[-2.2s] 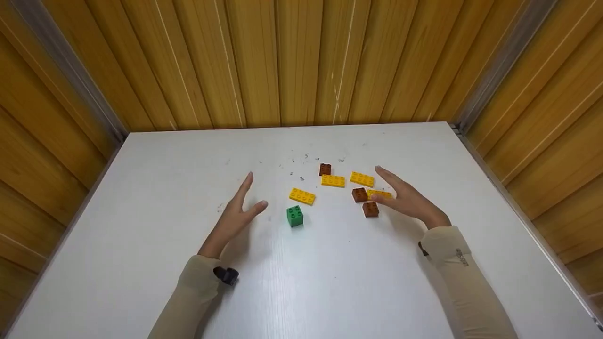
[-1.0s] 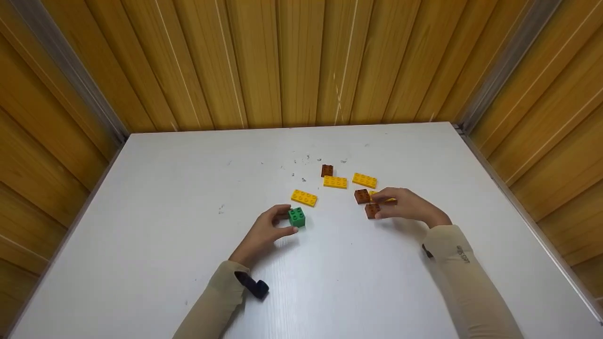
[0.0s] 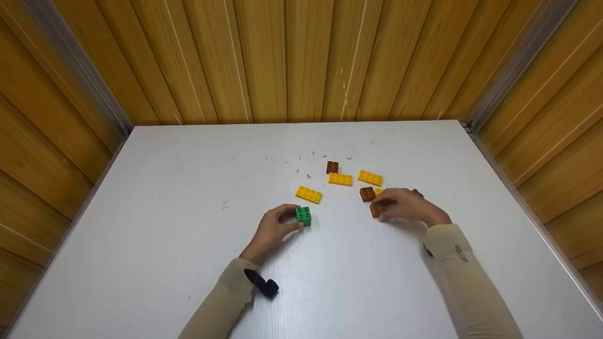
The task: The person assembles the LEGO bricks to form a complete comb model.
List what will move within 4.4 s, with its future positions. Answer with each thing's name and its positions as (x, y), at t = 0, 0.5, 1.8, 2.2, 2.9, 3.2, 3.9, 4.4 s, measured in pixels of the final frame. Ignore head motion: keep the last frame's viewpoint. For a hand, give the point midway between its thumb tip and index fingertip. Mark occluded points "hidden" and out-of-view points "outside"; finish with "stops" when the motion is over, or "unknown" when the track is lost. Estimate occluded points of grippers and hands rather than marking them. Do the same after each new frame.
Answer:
brown square LEGO brick: (376, 210) (373, 210) (354, 206) (346, 204) (334, 202) (326, 202) (314, 207) (308, 210)
right hand: (381, 214) (377, 214) (357, 210) (350, 208) (338, 207) (331, 208) (317, 213) (312, 216)

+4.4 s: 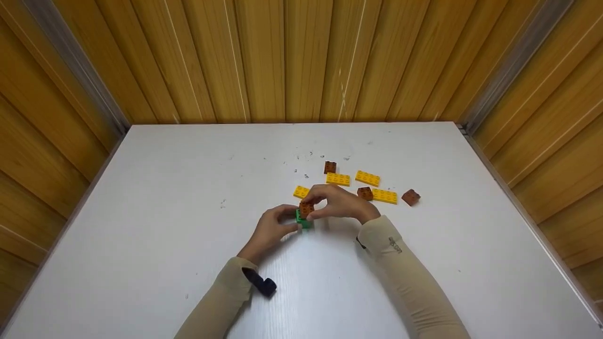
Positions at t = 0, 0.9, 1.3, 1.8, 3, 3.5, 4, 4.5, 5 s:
right hand: (310, 215) (308, 217) (308, 218) (307, 218) (308, 219) (307, 219) (307, 219) (308, 214) (309, 202)

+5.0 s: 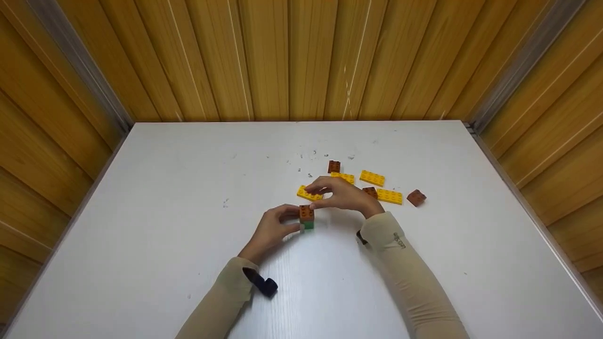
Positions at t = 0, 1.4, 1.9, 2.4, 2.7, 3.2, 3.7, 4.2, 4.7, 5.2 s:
yellow rectangular LEGO plate: (309, 194) (309, 194) (310, 193) (315, 193) (318, 196) (320, 198) (323, 199) stops
right hand: (312, 202) (313, 194) (312, 196) (316, 197) (319, 199) (323, 202) (325, 204) stops

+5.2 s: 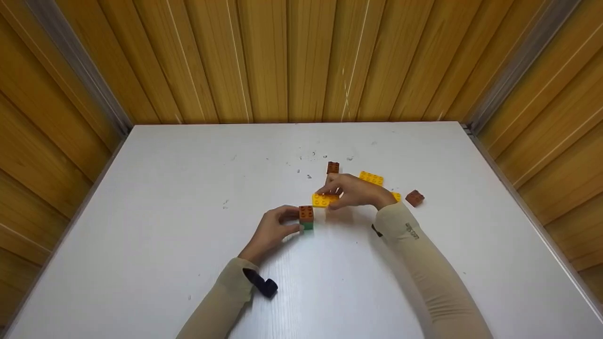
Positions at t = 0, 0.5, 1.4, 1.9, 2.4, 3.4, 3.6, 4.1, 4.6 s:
yellow rectangular LEGO plate: (325, 201) (322, 203) (313, 208) stops
right hand: (327, 205) (324, 208) (315, 213) stops

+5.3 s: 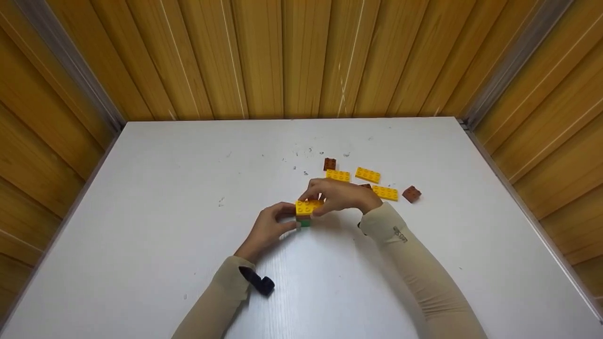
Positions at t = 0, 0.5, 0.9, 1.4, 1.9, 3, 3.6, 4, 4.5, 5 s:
brown square LEGO brick: (367, 186) (367, 186) (367, 186) (367, 186) (367, 186) (367, 186) (364, 194) (362, 195) (358, 195) (354, 197)
right hand: (311, 214) (312, 211) (317, 204) (329, 195) (344, 191) (368, 194) (370, 196) (368, 198) (364, 199) (361, 199)

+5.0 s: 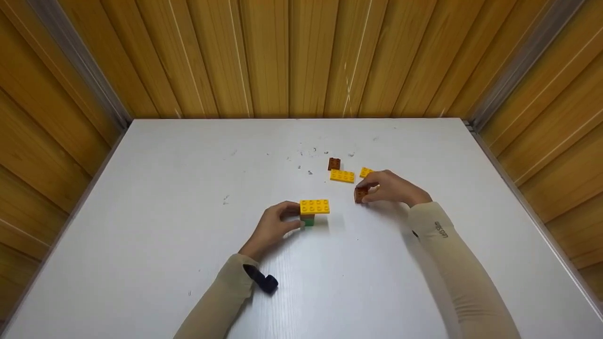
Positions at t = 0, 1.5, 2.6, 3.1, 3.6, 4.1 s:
brown square LEGO brick: (361, 195) (344, 190) (330, 189) (323, 192) (317, 195) (313, 199)
right hand: (365, 198) (347, 195) (333, 192) (327, 196) (321, 199) (316, 202)

